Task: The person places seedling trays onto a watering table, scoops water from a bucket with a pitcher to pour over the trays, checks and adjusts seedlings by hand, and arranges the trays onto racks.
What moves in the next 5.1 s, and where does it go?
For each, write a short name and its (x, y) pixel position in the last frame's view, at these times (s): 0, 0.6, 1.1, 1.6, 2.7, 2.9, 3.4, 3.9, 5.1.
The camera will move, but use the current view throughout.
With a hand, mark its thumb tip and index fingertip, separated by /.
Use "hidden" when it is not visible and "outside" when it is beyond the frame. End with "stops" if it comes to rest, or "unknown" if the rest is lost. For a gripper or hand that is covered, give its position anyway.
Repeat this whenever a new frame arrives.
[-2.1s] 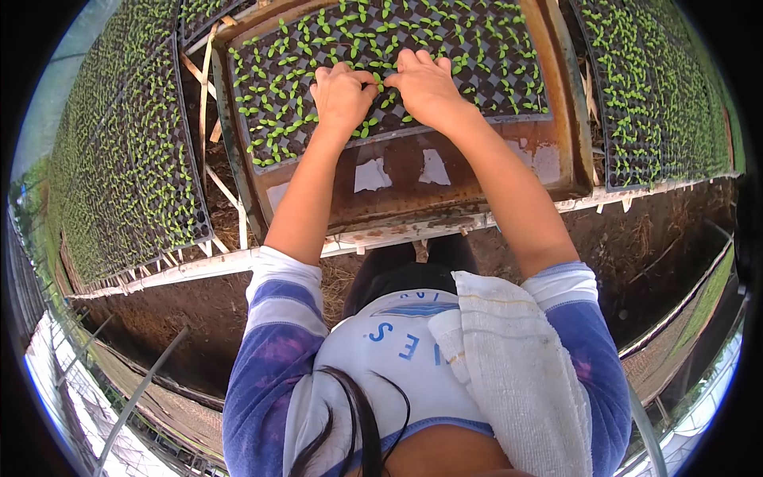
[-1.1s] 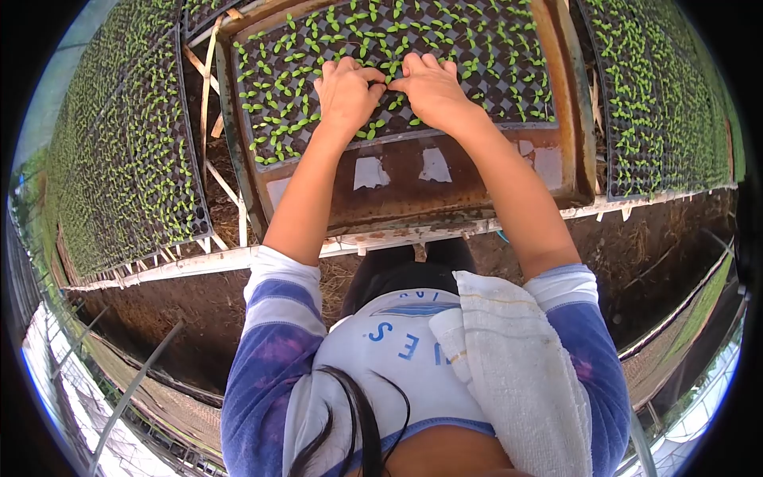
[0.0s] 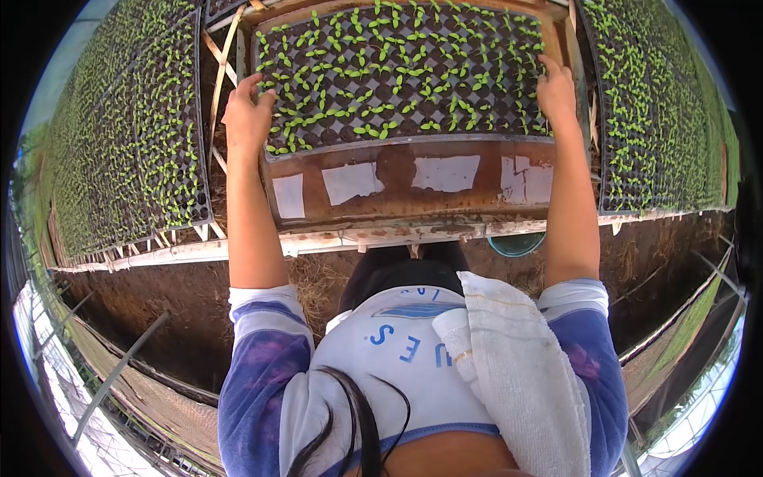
black seedling tray: (403, 76) (406, 74) (444, 58) (471, 109) (681, 310) (702, 316) (716, 319) (713, 300) (720, 171)
left hand: (273, 93)/(261, 77) (264, 94)/(262, 87) (184, 57)/(189, 48) (190, 30)/(178, 34) (699, 277)/(702, 276) (717, 292)/(718, 291) (729, 301)/(730, 301) (727, 278)/(727, 277) (725, 138)/(725, 136)
right hand: (539, 76)/(536, 57) (555, 68)/(562, 67) (625, 54)/(636, 59) (605, 115)/(617, 127) (672, 344)/(671, 348) (692, 347)/(691, 351) (709, 342)/(708, 345) (708, 329)/(708, 331) (727, 202)/(727, 204)

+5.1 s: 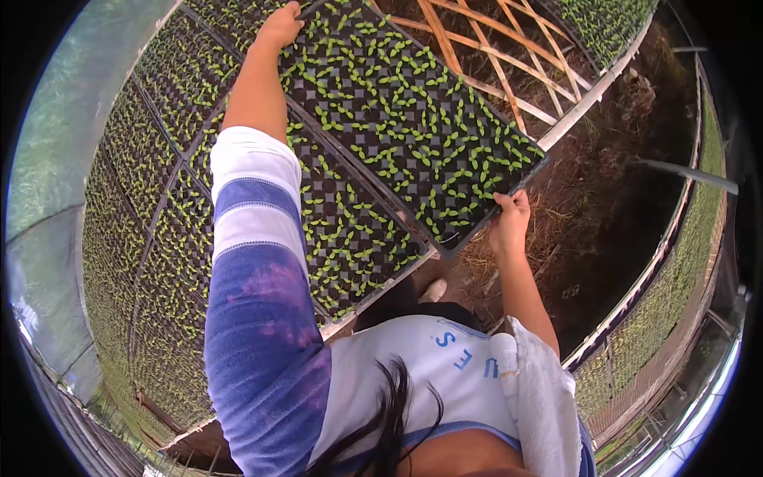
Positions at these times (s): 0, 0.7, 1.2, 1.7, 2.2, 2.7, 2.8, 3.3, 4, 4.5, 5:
black seedling tray: outside outside outside outside outside outside outside hidden hidden (683, 382) (566, 453)
left hand: (300, 21)/(293, 16) (307, 12)/(300, 2) outside outside outside outside outside outside unknown
right hand: (496, 193)/(508, 195) (514, 208)/(518, 193) (647, 188)/(648, 182) (645, 164)/(644, 163) (606, 185)/(604, 185) (612, 147)/(608, 146) (610, 148)/(606, 147) (607, 138)/(603, 138) (608, 65)/(602, 70) (614, 214)/(604, 233) (516, 412)/(494, 420)

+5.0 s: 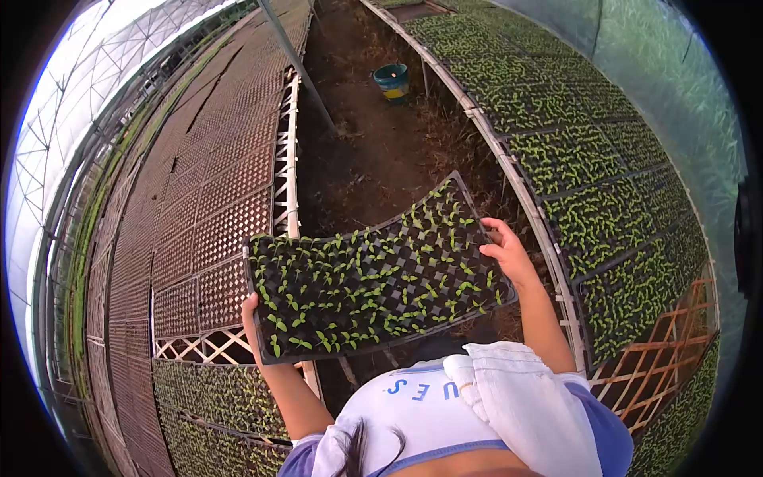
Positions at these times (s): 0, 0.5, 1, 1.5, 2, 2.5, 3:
black seedling tray: (376, 286) (192, 174) (162, 170) (272, 162) (385, 156) (395, 142) (398, 147)
left hand: (256, 293)/(274, 278) (168, 202)/(180, 200) (151, 187)/(158, 187) (242, 181)/(248, 182) (332, 169)/(337, 170) (349, 139)/(356, 140) (352, 138)/(355, 140)
right hand: (483, 249)/(481, 223) (261, 165)/(266, 154) (195, 160)/(198, 154) (318, 157)/(322, 151) (421, 155)/(425, 149) (445, 143)/(449, 138) (445, 138)/(449, 132)

